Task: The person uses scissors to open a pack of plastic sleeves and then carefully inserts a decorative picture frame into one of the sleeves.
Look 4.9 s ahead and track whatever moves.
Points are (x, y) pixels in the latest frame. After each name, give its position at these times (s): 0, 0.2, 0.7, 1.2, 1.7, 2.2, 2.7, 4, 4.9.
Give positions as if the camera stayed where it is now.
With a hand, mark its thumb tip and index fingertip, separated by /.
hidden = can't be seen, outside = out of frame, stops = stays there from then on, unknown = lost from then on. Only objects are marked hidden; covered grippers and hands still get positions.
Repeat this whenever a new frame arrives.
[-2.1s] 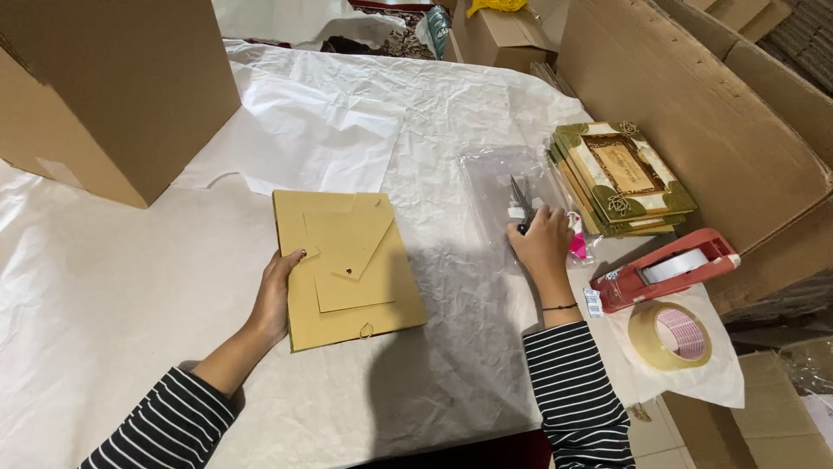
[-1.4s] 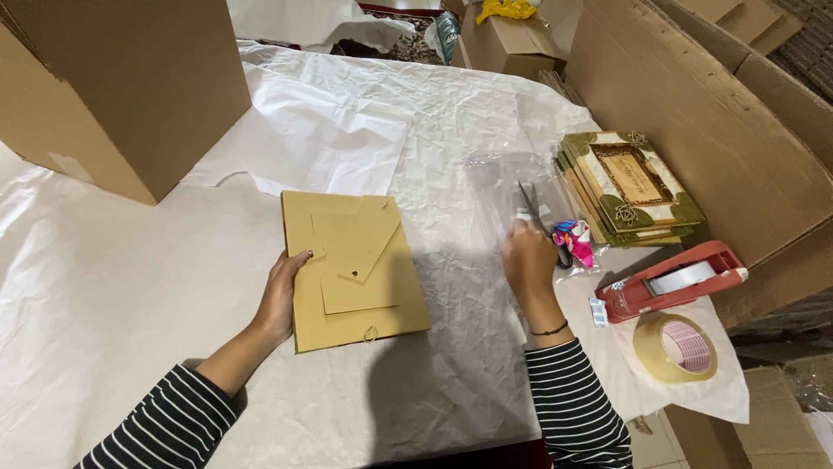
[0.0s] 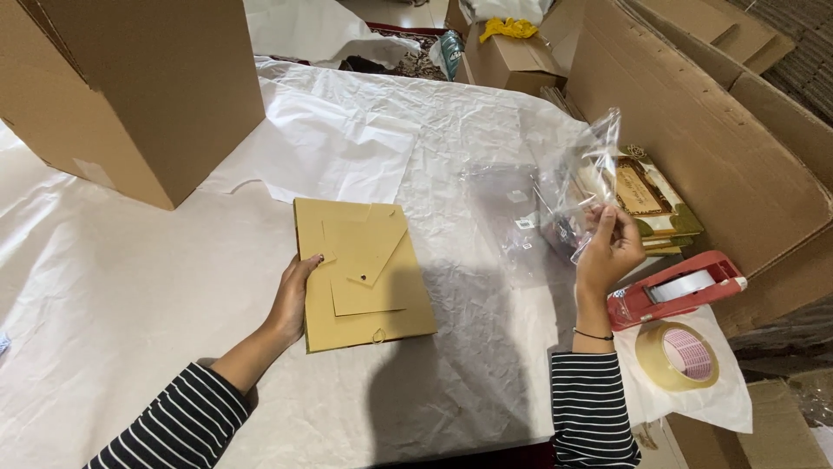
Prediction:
clear plastic sleeve: (583, 182) (604, 179) (531, 159) (386, 235) (380, 247) (377, 244) (383, 248) (383, 261) (344, 221)
left hand: (316, 257)/(322, 250) (315, 258)/(321, 250) (318, 259)/(321, 247) (309, 241)/(322, 240) (316, 253)/(318, 246) (322, 253)/(323, 247) (327, 262)/(305, 243) (333, 275)/(329, 234) (332, 267)/(289, 224)
right hand: (608, 211)/(604, 206) (629, 215)/(628, 210) (526, 231)/(523, 236) (442, 268)/(441, 264) (437, 273)/(433, 269) (443, 265)/(441, 265) (448, 257)/(450, 257) (450, 257)/(465, 237) (400, 307)/(409, 266)

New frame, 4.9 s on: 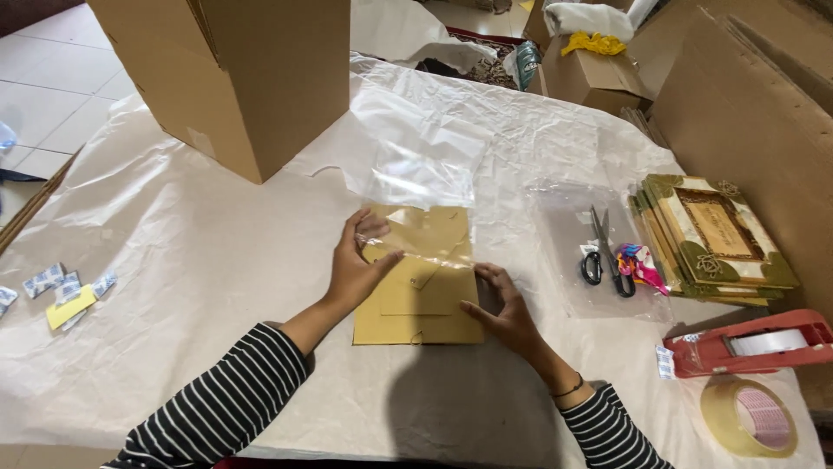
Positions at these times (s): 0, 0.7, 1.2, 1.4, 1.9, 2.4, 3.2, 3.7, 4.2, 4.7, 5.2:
green and cream picture frame with tan back: (416, 274) (419, 274) (485, 253) (492, 255) (553, 234) (588, 223) (496, 333) (486, 306) (483, 298) (516, 328) (479, 346)
clear plastic sleeve: (419, 215) (417, 200) (408, 191) (404, 187) (400, 190) (407, 192) (425, 214) (428, 215) (393, 197) (390, 197) (401, 208)
left hand: (401, 257)/(367, 210) (386, 242)/(367, 209) (366, 226)/(357, 210) (375, 229)/(359, 212) (378, 229)/(360, 217) (370, 227)/(369, 235) (386, 240)/(386, 243) (394, 245)/(395, 248) (373, 230)/(370, 231) (374, 232)/(371, 236) (402, 256)/(395, 251)
right hand: (460, 307)/(473, 269) (456, 315)/(469, 266) (540, 268)/(539, 264) (544, 264)/(549, 266) (612, 274)/(631, 269) (667, 292)/(665, 302) (586, 309)/(583, 308) (571, 264)/(545, 258) (531, 265)/(536, 261) (555, 269)/(553, 253) (512, 283)/(510, 268)

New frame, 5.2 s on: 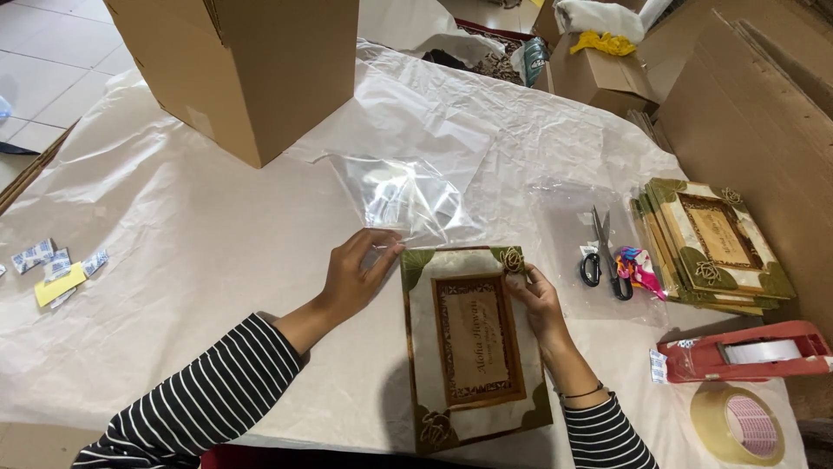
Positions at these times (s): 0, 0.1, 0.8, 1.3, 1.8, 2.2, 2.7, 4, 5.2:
green and cream picture frame with tan back: (475, 341) (476, 341) (471, 332) (468, 338) (466, 337) (468, 332) (463, 340) (466, 374) (464, 391)
clear plastic sleeve: (404, 199) (401, 194) (414, 193) (424, 200) (426, 200) (421, 193) (432, 200) (432, 208) (419, 209)
left hand: (402, 248)/(395, 242) (404, 252)/(399, 243) (410, 261)/(407, 248) (407, 265)/(409, 246) (397, 254)/(409, 243) (395, 251)/(405, 236) (404, 259)/(421, 238) (410, 265)/(420, 250) (408, 261)/(417, 253)
right hand: (511, 280)/(510, 265) (510, 279)/(510, 266) (507, 277)/(510, 268) (501, 279)/(502, 270) (501, 279)/(502, 268) (509, 277)/(511, 269) (500, 281)/(501, 269) (480, 300)/(485, 280) (471, 313)/(473, 289)

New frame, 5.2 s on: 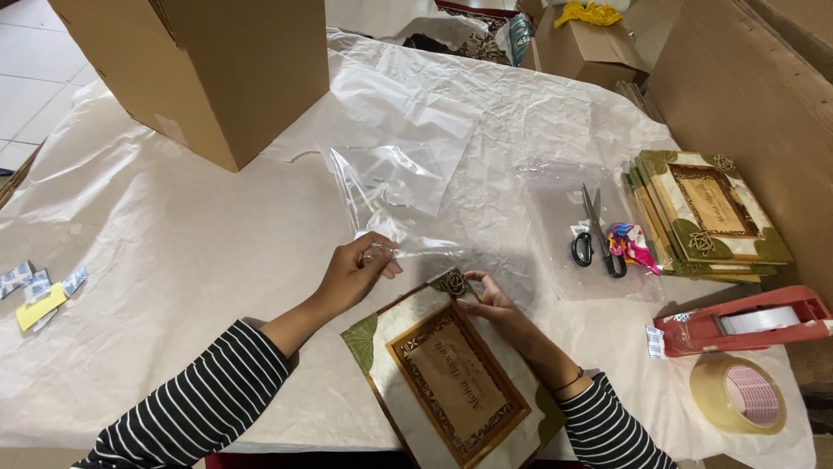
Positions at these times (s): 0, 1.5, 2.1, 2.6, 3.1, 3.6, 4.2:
green and cream picture frame with tan back: (457, 382) (455, 365) (460, 352) (460, 348) (457, 346) (458, 338) (455, 338)
clear plastic sleeve: (397, 202) (415, 208) (416, 202) (420, 201) (426, 197) (428, 193) (429, 190)
left hand: (390, 256)/(399, 247) (393, 255)/(406, 252) (386, 254)/(407, 250) (381, 257)/(412, 248) (373, 252)/(401, 233) (369, 258)/(396, 236) (373, 259)/(404, 230)
right hand: (459, 303)/(461, 278) (471, 287)/(482, 266) (480, 277)/(487, 256) (485, 276)/(490, 242) (486, 275)/(492, 240) (490, 272)/(498, 238) (488, 273)/(499, 235)

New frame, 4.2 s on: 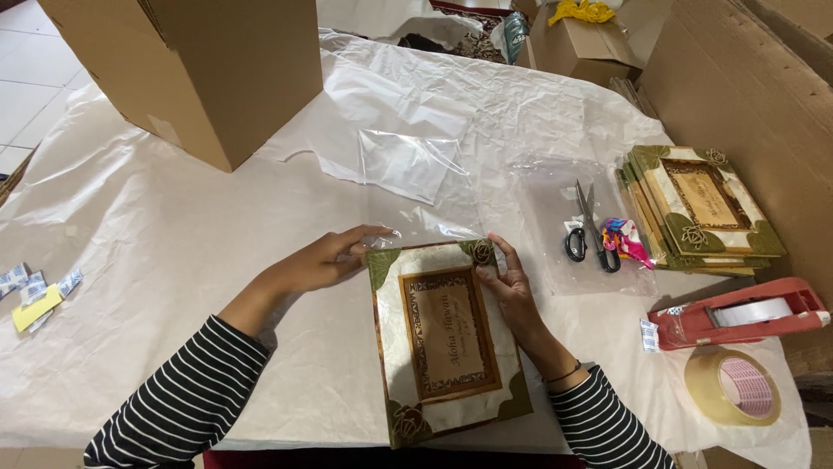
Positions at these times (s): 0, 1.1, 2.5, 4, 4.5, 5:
green and cream picture frame with tan back: (448, 335) (440, 335) (428, 351) (427, 359) (430, 350) (435, 335)
left hand: (363, 258)/(394, 228) (383, 245)/(384, 234) (382, 251)/(360, 239) (363, 238)/(357, 229) (362, 241)/(352, 223) (364, 244)/(363, 224)
right hand: (479, 270)/(490, 232) (477, 271)/(491, 237) (470, 286)/(481, 254) (465, 291)/(476, 253) (470, 285)/(482, 251) (476, 276)/(492, 245)

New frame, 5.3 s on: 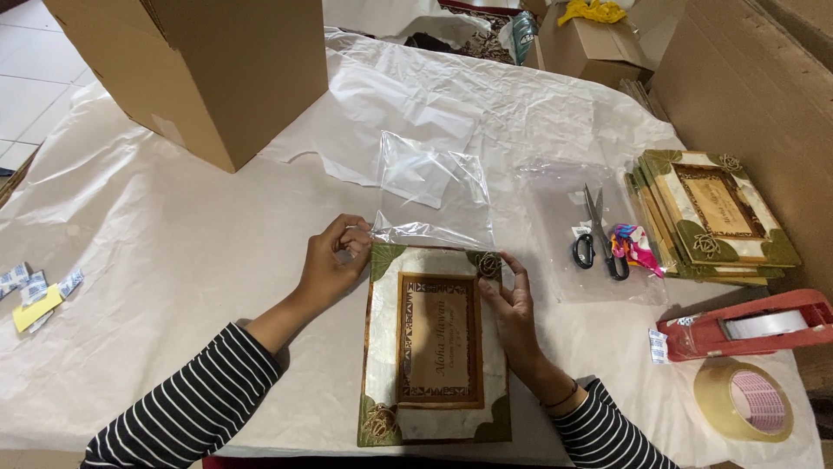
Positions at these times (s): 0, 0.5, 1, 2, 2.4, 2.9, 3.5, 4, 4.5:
left hand: (368, 250)/(369, 229) (370, 247)/(369, 228) (368, 244)/(368, 225) (373, 245)/(365, 226) (370, 247)/(389, 227) (382, 249)/(377, 228) (371, 240)/(372, 219) (371, 239)/(381, 231) (369, 240)/(380, 231)

